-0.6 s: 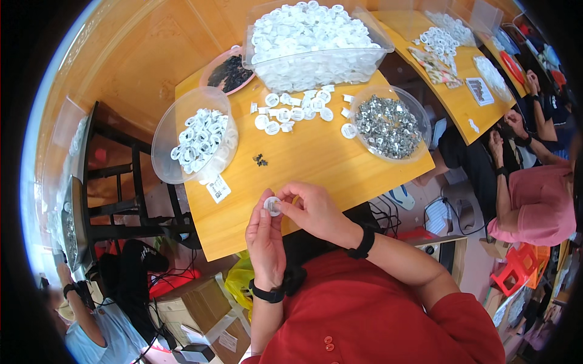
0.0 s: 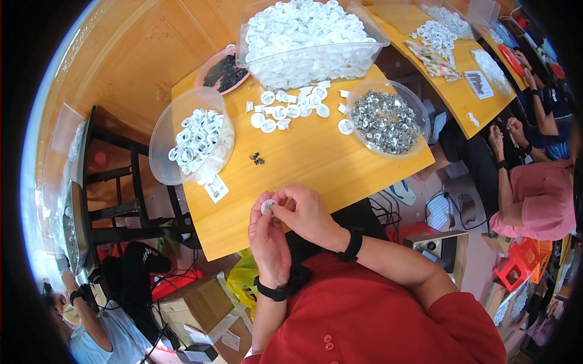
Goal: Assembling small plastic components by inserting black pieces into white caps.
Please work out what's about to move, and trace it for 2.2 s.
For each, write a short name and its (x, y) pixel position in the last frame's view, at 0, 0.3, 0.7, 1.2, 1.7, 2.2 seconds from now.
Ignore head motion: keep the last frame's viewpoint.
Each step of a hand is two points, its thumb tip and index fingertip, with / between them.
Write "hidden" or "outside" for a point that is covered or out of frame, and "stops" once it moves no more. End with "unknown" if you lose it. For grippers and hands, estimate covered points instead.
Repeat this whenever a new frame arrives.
right hand: (273, 206)/(278, 202) (272, 207)/(277, 203) (273, 206)/(275, 203) (274, 215)/(273, 213) (281, 209)/(281, 206) (283, 199)/(284, 196)

